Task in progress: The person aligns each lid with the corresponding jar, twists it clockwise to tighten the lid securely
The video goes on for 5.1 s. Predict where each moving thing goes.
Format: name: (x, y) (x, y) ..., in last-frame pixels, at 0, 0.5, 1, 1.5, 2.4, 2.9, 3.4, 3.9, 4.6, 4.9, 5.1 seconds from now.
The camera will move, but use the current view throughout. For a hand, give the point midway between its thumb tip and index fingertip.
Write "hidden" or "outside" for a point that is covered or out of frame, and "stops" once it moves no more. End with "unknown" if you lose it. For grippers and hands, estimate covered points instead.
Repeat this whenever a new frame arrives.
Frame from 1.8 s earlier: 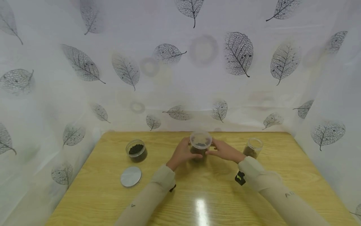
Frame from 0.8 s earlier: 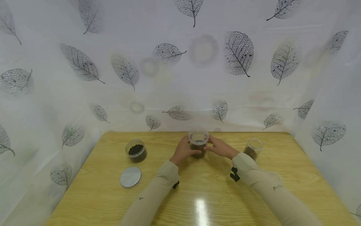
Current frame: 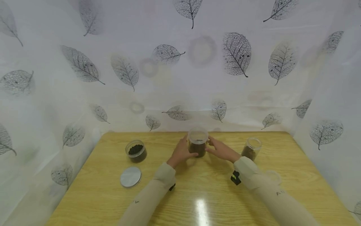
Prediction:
left hand: (194, 144) (185, 155) (180, 163) (161, 166) (133, 165) (133, 169) (136, 175) stops
right hand: (207, 142) (210, 154) (205, 157) (185, 155) (150, 145) (142, 147) (139, 151) stops

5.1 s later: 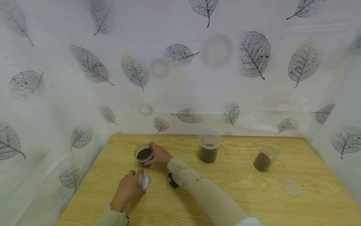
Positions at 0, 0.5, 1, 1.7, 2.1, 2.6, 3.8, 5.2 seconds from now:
short clear jar of dark tea: (144, 155) (145, 155) (145, 155) (152, 155) (161, 157) (171, 162) (214, 172) (224, 184)
round silver metal lid: (143, 180) (143, 180) (143, 180) (143, 181) (142, 179) (148, 179) (178, 178) (199, 182)
left hand: (143, 182) (143, 183) (143, 182) (142, 182) (143, 178) (150, 178) (180, 175) (201, 180)
right hand: (146, 155) (147, 156) (146, 157) (154, 156) (162, 158) (172, 163) (214, 173) (227, 186)

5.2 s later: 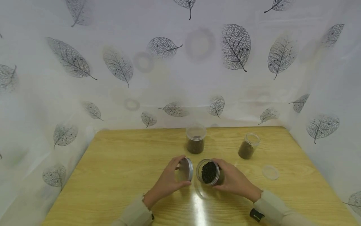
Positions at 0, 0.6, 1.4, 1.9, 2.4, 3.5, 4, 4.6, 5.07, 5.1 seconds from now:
short clear jar of dark tea: (210, 173) (210, 174) (211, 176) (214, 176) (215, 176) (216, 177) (219, 178) stops
round silver metal lid: (184, 171) (191, 172) (196, 174) (201, 174) (204, 174) (204, 176) (207, 178) stops
left hand: (188, 170) (195, 171) (199, 173) (204, 173) (207, 174) (207, 176) (209, 179) (207, 178) stops

